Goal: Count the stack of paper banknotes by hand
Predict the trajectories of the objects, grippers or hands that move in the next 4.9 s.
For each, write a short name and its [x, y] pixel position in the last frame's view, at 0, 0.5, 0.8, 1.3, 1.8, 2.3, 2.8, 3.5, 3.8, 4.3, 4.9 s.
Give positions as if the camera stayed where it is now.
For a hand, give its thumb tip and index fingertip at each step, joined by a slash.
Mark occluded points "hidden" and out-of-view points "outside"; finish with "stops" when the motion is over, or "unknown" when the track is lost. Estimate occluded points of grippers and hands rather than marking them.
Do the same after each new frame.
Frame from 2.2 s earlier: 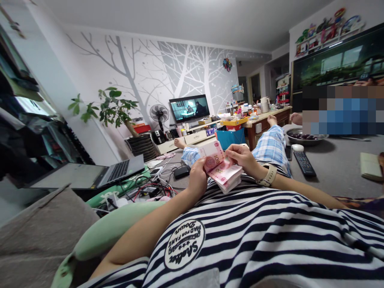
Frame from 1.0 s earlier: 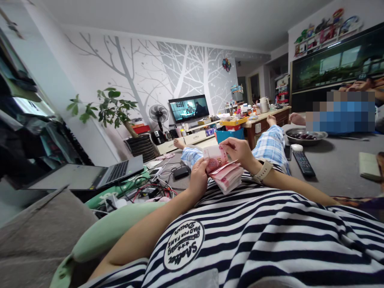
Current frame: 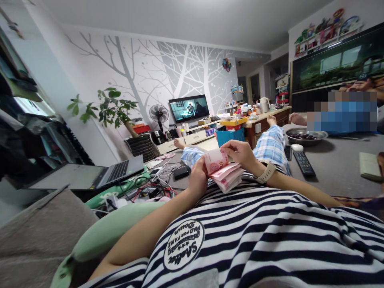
stack of paper banknotes: [222, 170] [221, 171] [220, 161] [220, 162] [214, 163] [202, 160] [204, 163] stops
left hand: [205, 154]/[212, 154] [196, 152]/[208, 151] [204, 153]/[216, 152] [226, 168]/[222, 155] [217, 160]/[220, 144] [195, 149]/[199, 136] [199, 152]/[203, 140] [201, 154]/[207, 144] [202, 154]/[208, 144] [202, 155]/[207, 145] [200, 153]/[204, 143]
right hand: [222, 149]/[221, 152] [227, 162]/[220, 161] [223, 163]/[219, 157] [222, 155]/[218, 149] [213, 164]/[210, 158] [213, 166]/[215, 156] [217, 182]/[213, 177] stops

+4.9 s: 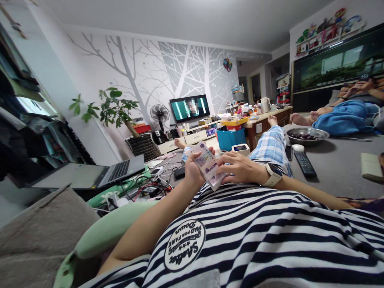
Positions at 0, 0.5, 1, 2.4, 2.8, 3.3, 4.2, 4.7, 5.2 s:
stack of paper banknotes: [208, 164] [206, 163] [205, 162] [224, 152] [220, 155] [224, 157] [214, 154] [212, 152] [211, 154]
left hand: [201, 153]/[206, 143] [197, 151]/[202, 141] [195, 149]/[200, 139] [215, 154]/[216, 151] [217, 156]/[221, 152] [217, 155]/[223, 153] [211, 152]/[217, 149] [210, 150]/[217, 147] [207, 152]/[214, 150]
right hand: [221, 182]/[217, 174] [221, 179]/[213, 176] [223, 178]/[213, 179] [226, 149]/[224, 147] [224, 156]/[220, 152] [227, 149]/[222, 150] [219, 174]/[220, 143] [217, 175]/[220, 141] [221, 184]/[219, 151]

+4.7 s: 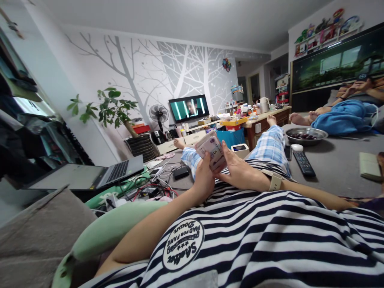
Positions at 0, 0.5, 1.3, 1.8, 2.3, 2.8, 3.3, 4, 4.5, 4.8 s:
stack of paper banknotes: [211, 153] [209, 155] [220, 162] [222, 160] [224, 163] [221, 160] [219, 160] stops
left hand: [209, 151]/[215, 148] [206, 152]/[212, 151] [217, 159]/[223, 157] [221, 161]/[227, 157] [221, 163]/[225, 157] [217, 162]/[221, 157] [215, 161]/[218, 156] [214, 160]/[216, 157] [216, 161]/[218, 158] [212, 158]/[217, 155]
right hand: [215, 176]/[218, 141] [219, 184]/[217, 152] [226, 152]/[224, 157] [227, 152]/[225, 155] [228, 152]/[228, 157] [222, 153]/[219, 150] [222, 153]/[220, 155] [224, 155]/[228, 154] [221, 158]/[230, 161] [222, 157]/[230, 161]

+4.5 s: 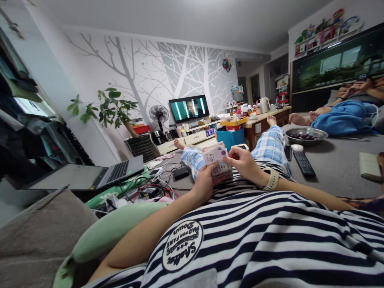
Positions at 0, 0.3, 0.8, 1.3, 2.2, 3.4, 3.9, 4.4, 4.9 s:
left hand: [216, 162]/[218, 158] [212, 159]/[217, 156] [210, 158]/[215, 155] [208, 158]/[213, 155] [213, 160]/[219, 155] [213, 160]/[220, 155] [215, 159]/[220, 159] [214, 158]/[221, 155] [211, 158]/[218, 154]

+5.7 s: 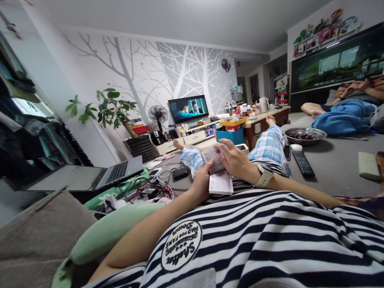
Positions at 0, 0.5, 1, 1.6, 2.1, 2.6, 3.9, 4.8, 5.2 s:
left hand: [215, 159]/[218, 153] [212, 159]/[206, 149] [211, 158]/[218, 152] [212, 156]/[220, 152] [208, 157]/[212, 151] stops
right hand: [220, 156]/[213, 147] [218, 158]/[213, 149] [218, 160]/[216, 157] [222, 164]/[216, 155] [221, 162]/[222, 150] [222, 159]/[224, 156] [221, 157]/[228, 161] stops

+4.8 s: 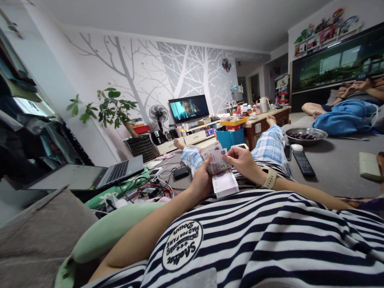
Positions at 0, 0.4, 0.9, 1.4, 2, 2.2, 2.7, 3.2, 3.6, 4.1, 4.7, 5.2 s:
right hand: [222, 156]/[229, 160] [223, 158]/[230, 161] [224, 159]/[226, 162] [224, 158]/[228, 165] [226, 158]/[226, 164] [227, 159]/[228, 169] [223, 156]/[231, 161] [224, 155]/[230, 161] [225, 157]/[227, 159] [226, 157]/[226, 161] [226, 158]/[227, 164] [227, 159]/[226, 168]

